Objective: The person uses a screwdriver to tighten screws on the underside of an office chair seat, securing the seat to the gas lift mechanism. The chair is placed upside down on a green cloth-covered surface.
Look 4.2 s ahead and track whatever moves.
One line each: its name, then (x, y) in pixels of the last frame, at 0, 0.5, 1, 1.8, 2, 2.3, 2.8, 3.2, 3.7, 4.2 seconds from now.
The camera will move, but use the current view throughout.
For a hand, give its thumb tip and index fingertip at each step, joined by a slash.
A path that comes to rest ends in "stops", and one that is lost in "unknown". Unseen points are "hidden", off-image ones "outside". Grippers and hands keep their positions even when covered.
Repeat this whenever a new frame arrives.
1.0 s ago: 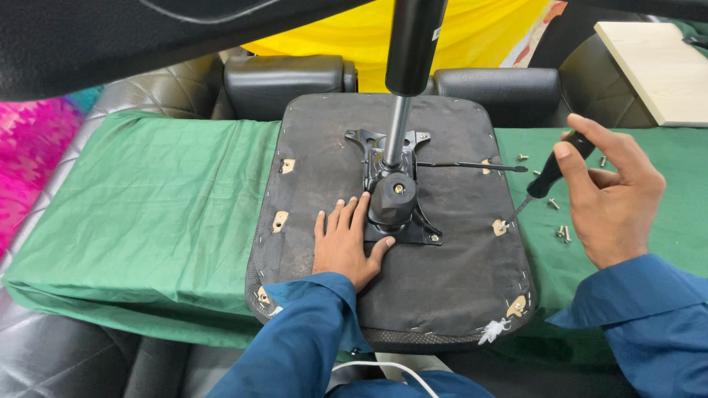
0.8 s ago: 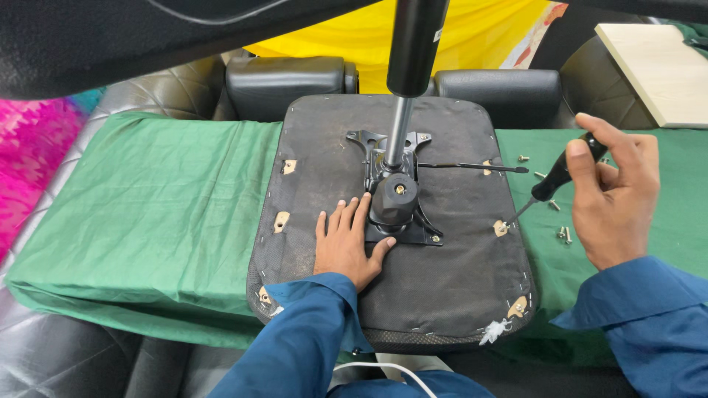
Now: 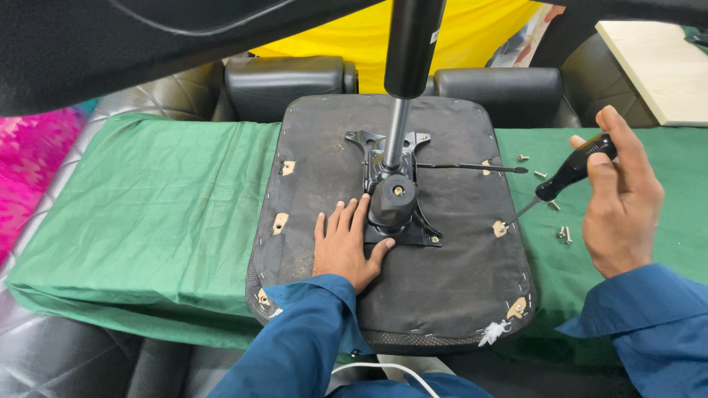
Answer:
black-handled screwdriver: (562, 178) (560, 176) (556, 178) (560, 181) (556, 182) (555, 182) (552, 178) (555, 186) (554, 187) (550, 190)
right hand: (593, 157)/(605, 115) (585, 155)/(594, 120) (568, 157)/(584, 122) (594, 155)/(597, 120) (569, 153)/(584, 125) (585, 157)/(586, 120) (576, 155)/(582, 116) (565, 156)/(576, 133) (560, 154)/(575, 136) (559, 159)/(572, 133)

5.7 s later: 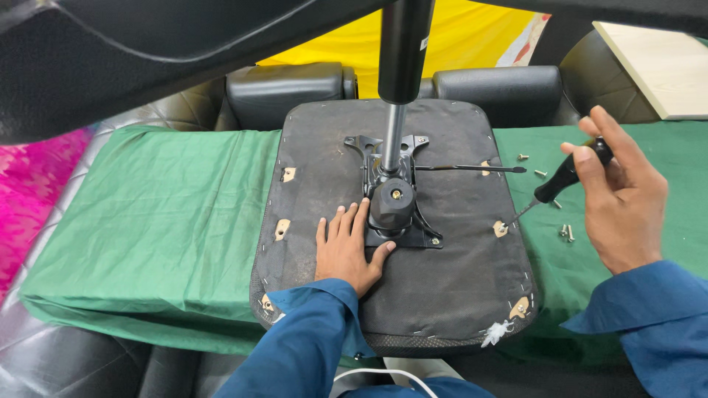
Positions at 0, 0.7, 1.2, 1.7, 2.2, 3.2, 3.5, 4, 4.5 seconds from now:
right hand: (582, 154)/(593, 116) (566, 158)/(578, 132) (560, 157)/(565, 131) (572, 155)/(580, 124) (576, 154)/(581, 123) (575, 158)/(583, 123) (556, 165)/(576, 128) (568, 161)/(578, 127) (566, 156)/(574, 122)

